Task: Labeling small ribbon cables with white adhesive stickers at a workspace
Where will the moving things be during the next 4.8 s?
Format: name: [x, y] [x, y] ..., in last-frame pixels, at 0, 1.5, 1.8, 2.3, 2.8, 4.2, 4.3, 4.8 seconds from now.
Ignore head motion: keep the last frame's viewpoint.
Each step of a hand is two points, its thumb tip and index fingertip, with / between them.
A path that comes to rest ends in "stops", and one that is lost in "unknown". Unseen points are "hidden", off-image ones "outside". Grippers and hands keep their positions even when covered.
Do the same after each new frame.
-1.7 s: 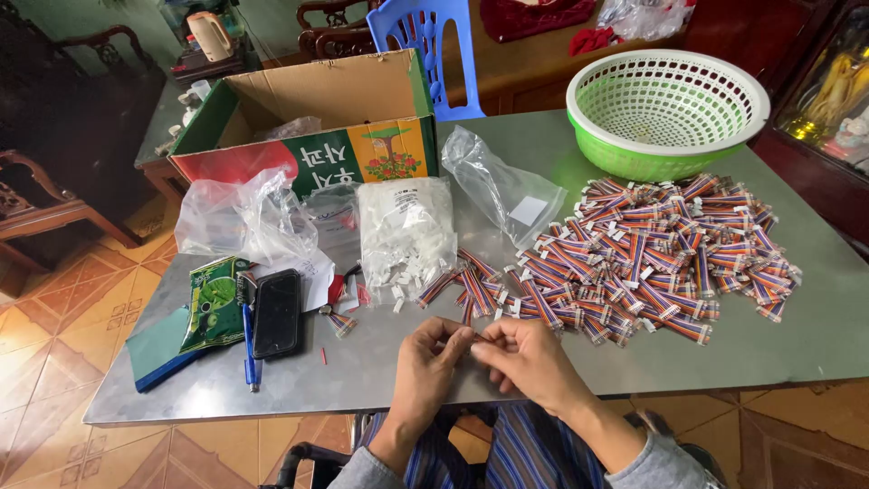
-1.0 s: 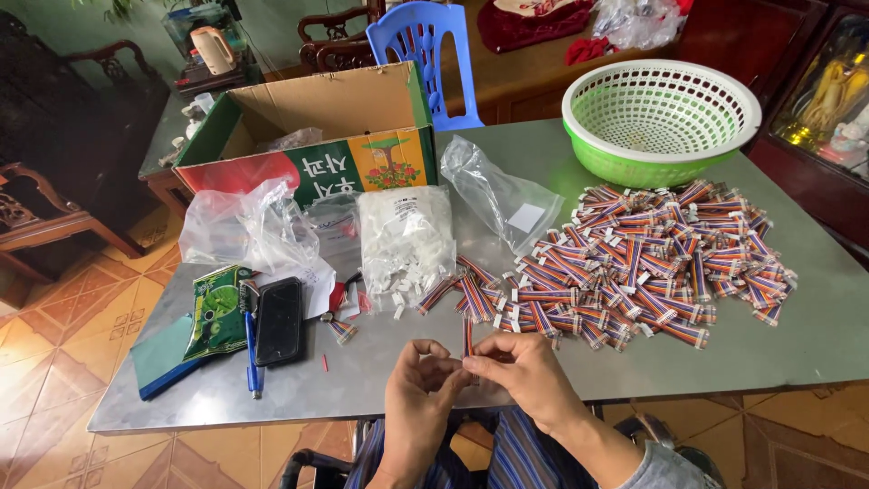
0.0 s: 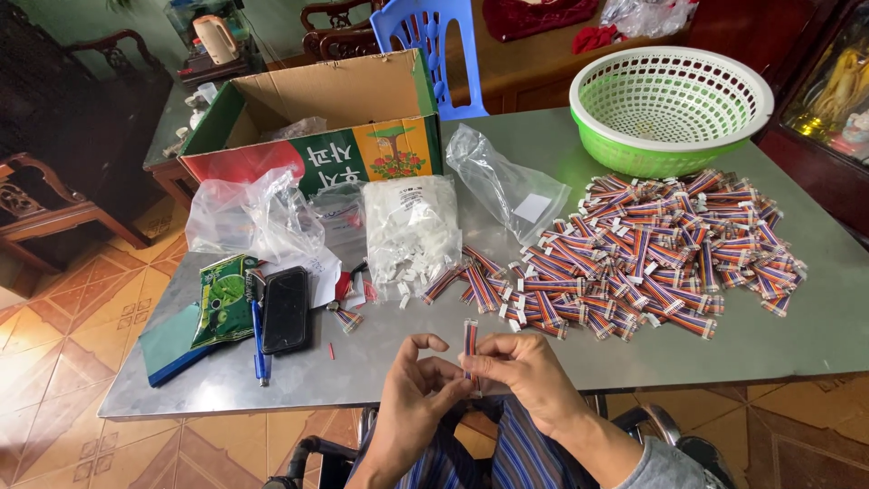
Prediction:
small white connector piece: [403, 302] [403, 302] [403, 302] [428, 319] [457, 337] [467, 343] stops
left hand: [470, 381]/[445, 351] [460, 344]/[454, 366] [467, 339]/[459, 325] [409, 308]/[407, 302] [451, 334]/[457, 327] [462, 347]/[468, 336] stops
right hand: [460, 362]/[468, 372] [461, 356]/[463, 372] [471, 344]/[475, 354] [480, 339]/[489, 355] [478, 344]/[476, 356] [480, 349]/[483, 362] stops

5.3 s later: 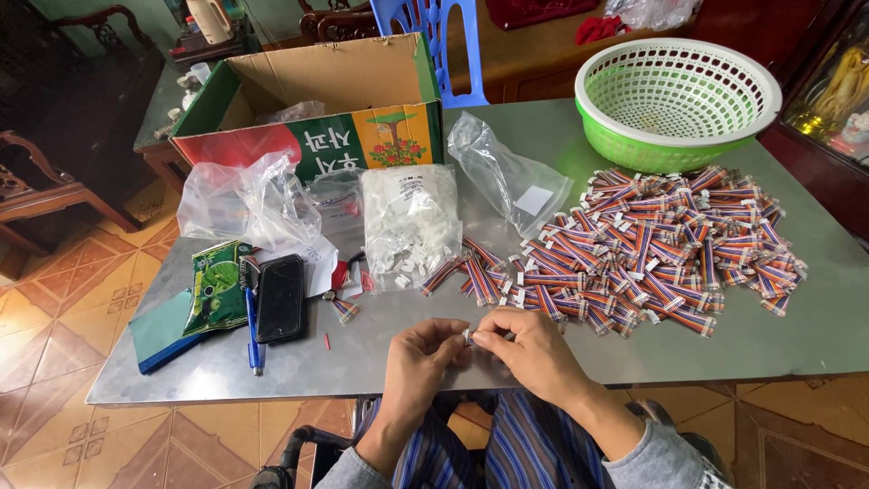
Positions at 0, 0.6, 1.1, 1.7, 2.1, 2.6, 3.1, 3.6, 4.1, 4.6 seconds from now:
striped ribbon cable: [478, 336] [482, 338] [478, 337] [476, 339] [468, 339] [470, 336] [466, 335] [514, 320] [524, 313] [525, 312]
small white connector piece: [467, 334] [467, 335] [465, 335] [465, 336] hidden hidden hidden [501, 315] [512, 308] [513, 307]
left hand: [462, 336]/[468, 330] [464, 335]/[470, 330] [462, 336]/[467, 329] [460, 337]/[466, 329] [458, 328]/[463, 345] [452, 323]/[451, 346] [455, 329]/[458, 348] [474, 318]/[470, 323] [488, 282]/[467, 297] [467, 284]/[455, 290]
right hand: [476, 333]/[483, 352] [474, 342]/[481, 356] [472, 337]/[480, 351] [474, 340]/[478, 354] [466, 335]/[470, 350] [461, 344]/[467, 352] [459, 340]/[465, 355] [506, 325]/[512, 344] [517, 318]/[532, 335] [516, 318]/[532, 336]

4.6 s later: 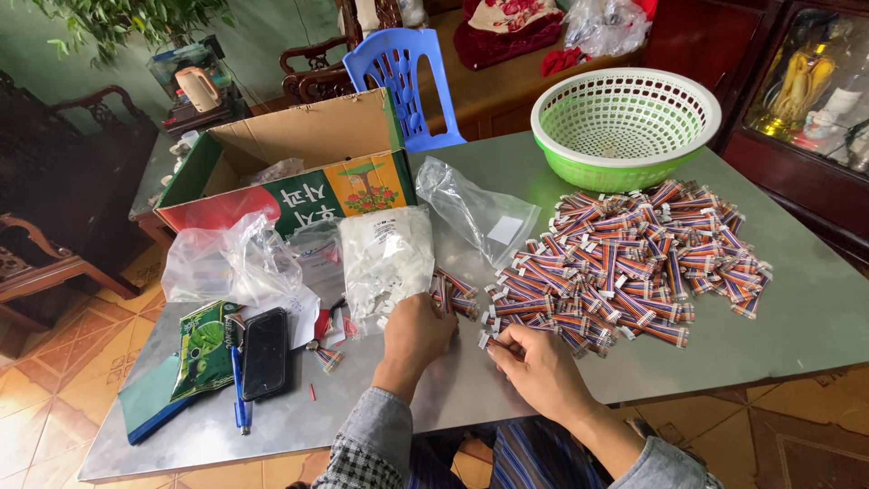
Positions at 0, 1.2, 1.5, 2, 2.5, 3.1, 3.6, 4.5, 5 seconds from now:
striped ribbon cable: [497, 344] [460, 380] [480, 352] [489, 345] [495, 341] [502, 336] [509, 350] stops
striped ribbon cable: hidden hidden hidden [426, 325] [450, 348] [440, 353] [447, 371] [450, 406] [457, 415]
small white connector piece: [483, 340] [470, 346] [467, 348] [475, 340] [477, 341] [480, 341] [483, 351] stops
left hand: [443, 321]/[432, 327] [451, 368]/[449, 390] [444, 337]/[426, 337] [419, 340]/[417, 344] [456, 359]/[458, 373] [442, 379]/[426, 377] [450, 405]/[423, 395] [438, 388]/[439, 381] [452, 387]/[445, 393]
right hand: [490, 350]/[507, 366] [459, 382]/[470, 403] [473, 354]/[486, 377] [484, 348]/[495, 371] [458, 377]/[468, 388] [475, 339]/[480, 318] [442, 394]/[450, 405] [437, 396]/[443, 409] [437, 402]/[452, 418]

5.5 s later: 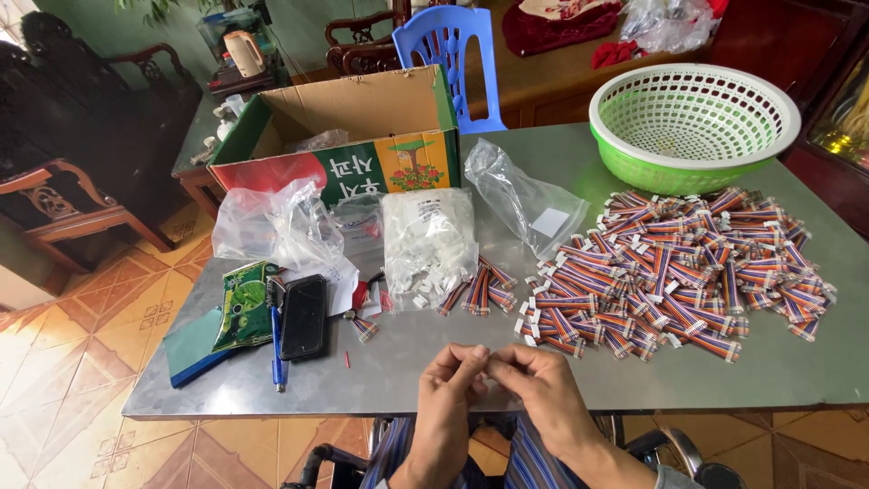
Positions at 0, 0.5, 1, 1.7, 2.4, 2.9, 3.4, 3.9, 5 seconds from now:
striped ribbon cable: [487, 361] [503, 353] [499, 357] [499, 360] [504, 363] [506, 369] [505, 366] [507, 367] [491, 366]
small white connector piece: [420, 302] hidden hidden [481, 353] [488, 361] [490, 363] [489, 364] [489, 364] hidden
left hand: [484, 351]/[479, 370] [426, 311]/[419, 313] [439, 334]/[432, 336] [476, 351]/[483, 343] [482, 357]/[490, 354] [485, 370]/[493, 357] [482, 371]/[493, 359] [483, 366]/[491, 356] [481, 359]/[486, 375]
right hand: [482, 361]/[484, 380] [500, 355]/[503, 368] [496, 361]/[501, 373] [499, 363]/[500, 375] [502, 366]/[510, 387] [498, 374]/[513, 388] [497, 367]/[499, 385] [499, 374]/[511, 384] [486, 364]/[490, 380]

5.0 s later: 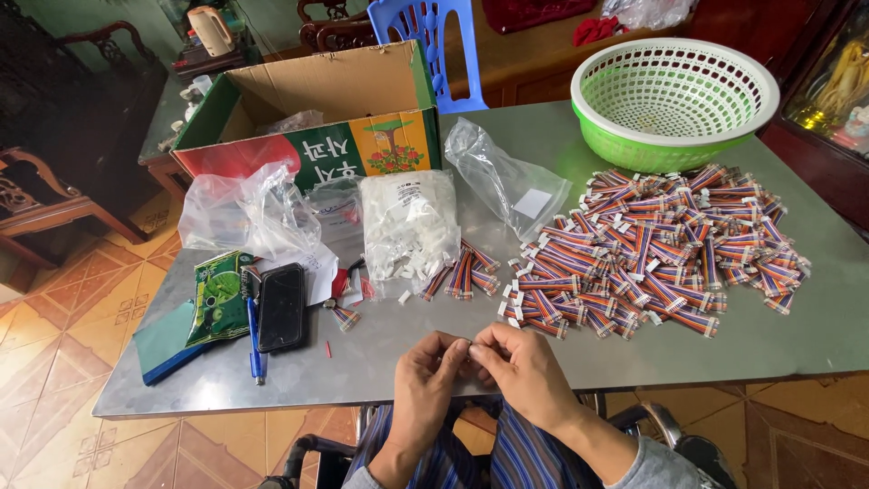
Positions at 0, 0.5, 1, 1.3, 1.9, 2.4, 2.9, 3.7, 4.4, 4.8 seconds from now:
striped ribbon cable: [475, 349] [474, 348] [475, 343] [491, 338] [493, 339] [481, 347] hidden hidden hidden hidden
striped ribbon cable: hidden hidden hidden hidden [464, 257] [460, 320] [468, 326] [473, 333] [477, 367] [472, 386]
left hand: [464, 342]/[470, 358] [461, 336]/[464, 358] [465, 335]/[466, 356] [463, 303]/[458, 310] [449, 282]/[449, 285] [461, 337]/[467, 348] [462, 337]/[465, 357] [472, 360]/[448, 346] [487, 398]/[459, 376] [467, 358]/[466, 360]
right hand: [469, 347]/[474, 364] [470, 352]/[476, 368] [470, 346]/[482, 367] [480, 339]/[487, 354] [482, 343]/[487, 355] [471, 357]/[471, 360] [469, 350]/[483, 373] [465, 361]/[464, 362] [468, 364]/[474, 370] [456, 377]/[457, 383]

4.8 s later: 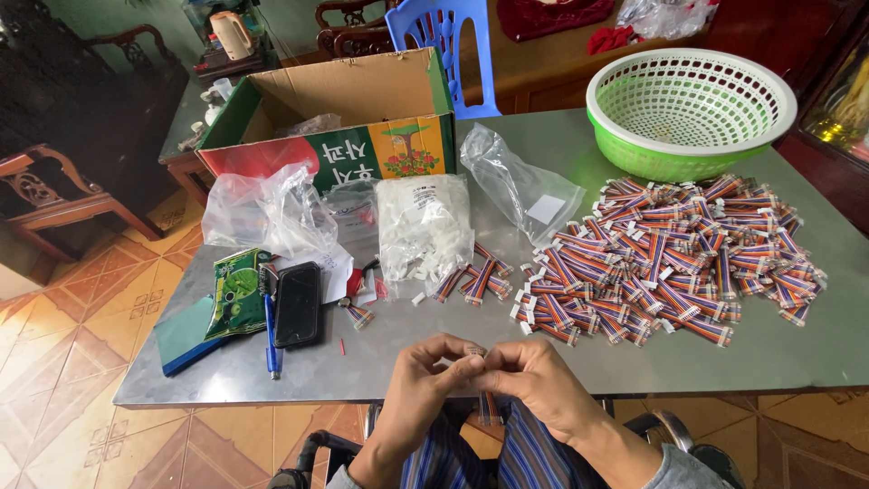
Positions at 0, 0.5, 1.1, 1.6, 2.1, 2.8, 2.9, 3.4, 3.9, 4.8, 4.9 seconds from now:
striped ribbon cable: [486, 387] [504, 393] [492, 341] [495, 336] [494, 339] [492, 344] [492, 344] [490, 351] [495, 352] stops
small white connector piece: [418, 297] [418, 297] hidden hidden [474, 339] [474, 338] [475, 338] [476, 348] stops
left hand: [481, 359]/[481, 361] [490, 358]/[486, 363] [459, 325]/[442, 307] [454, 338]/[453, 333] [464, 338]/[467, 334] [467, 337]/[476, 326] [468, 337]/[477, 327] [471, 343]/[480, 339] [476, 355]/[482, 341] stops
right hand: [470, 378]/[471, 384] [474, 379]/[508, 388] [489, 347]/[489, 358] [494, 341]/[498, 356] [493, 342]/[488, 352] [490, 347]/[489, 361] [489, 347]/[488, 363] [489, 350]/[494, 373] [494, 354]/[499, 373] [486, 357]/[496, 371] [488, 363]/[503, 374]

